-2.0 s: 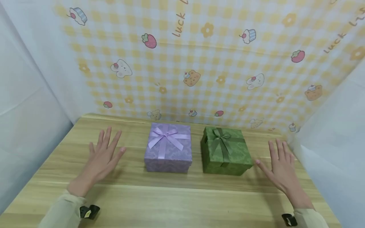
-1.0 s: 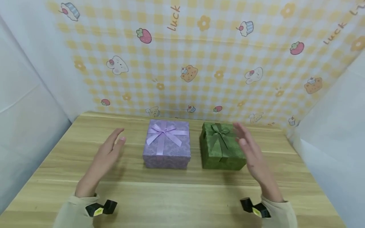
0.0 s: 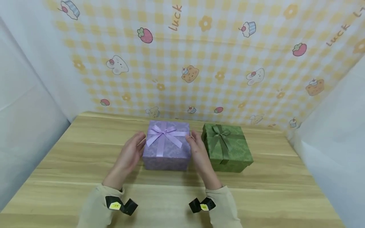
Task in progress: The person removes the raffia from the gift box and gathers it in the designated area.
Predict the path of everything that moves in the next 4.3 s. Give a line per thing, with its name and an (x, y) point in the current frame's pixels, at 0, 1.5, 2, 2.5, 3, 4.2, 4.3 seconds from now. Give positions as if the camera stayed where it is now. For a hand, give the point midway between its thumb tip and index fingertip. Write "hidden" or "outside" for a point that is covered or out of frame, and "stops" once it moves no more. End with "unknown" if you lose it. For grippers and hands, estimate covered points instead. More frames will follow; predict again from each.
purple gift box base: (166, 165) (164, 164) (164, 165) (166, 165) (167, 164) (164, 173) (164, 175)
left hand: (138, 134) (142, 133) (144, 133) (145, 133) (143, 136) (143, 142) (144, 144)
right hand: (188, 132) (182, 136) (183, 135) (184, 135) (188, 136) (185, 139) (185, 140)

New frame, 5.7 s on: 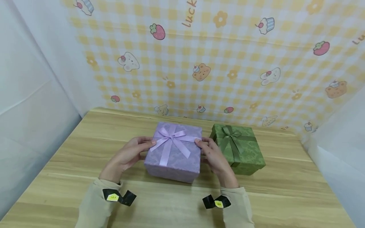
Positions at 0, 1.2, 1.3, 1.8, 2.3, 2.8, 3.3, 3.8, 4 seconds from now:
purple gift box lid with bow: (175, 148) (178, 146) (178, 146) (176, 146) (176, 144) (176, 140) (177, 136) (177, 133) hidden
purple gift box base: (171, 176) (174, 175) (174, 175) (173, 174) (172, 169) stops
left hand: (153, 142) (154, 140) (155, 141) (155, 138) (155, 136) (153, 131) (151, 128) (146, 125) unknown
right hand: (196, 139) (198, 136) (197, 136) (197, 136) (198, 134) (198, 131) (200, 126) (199, 122) unknown

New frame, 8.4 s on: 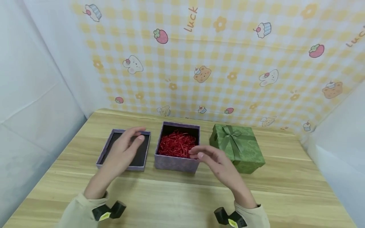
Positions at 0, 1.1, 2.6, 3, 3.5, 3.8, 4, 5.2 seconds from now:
red raffia bunch: (177, 145) (177, 145) (189, 147) stops
left hand: (141, 132) (185, 144) (187, 151) stops
right hand: (191, 154) (194, 146) stops

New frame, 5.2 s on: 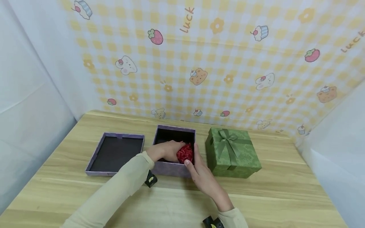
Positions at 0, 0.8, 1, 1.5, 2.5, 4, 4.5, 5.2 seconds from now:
red raffia bunch: (184, 153) (182, 149) (180, 148) (180, 147) (175, 153) (170, 199) (170, 195) (172, 196)
left hand: (184, 156) (181, 148) (180, 145) (179, 142) (174, 152) (172, 198) (169, 197) (170, 197)

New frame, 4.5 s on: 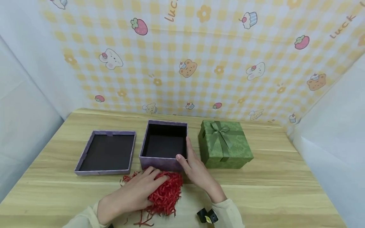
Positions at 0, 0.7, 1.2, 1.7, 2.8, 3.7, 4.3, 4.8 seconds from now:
left hand: (161, 194) (161, 194) (148, 200) (162, 170) (228, 138) (205, 138) stops
right hand: (180, 146) (180, 146) (180, 147) (187, 151) (253, 139) (245, 144) (243, 143) (248, 141)

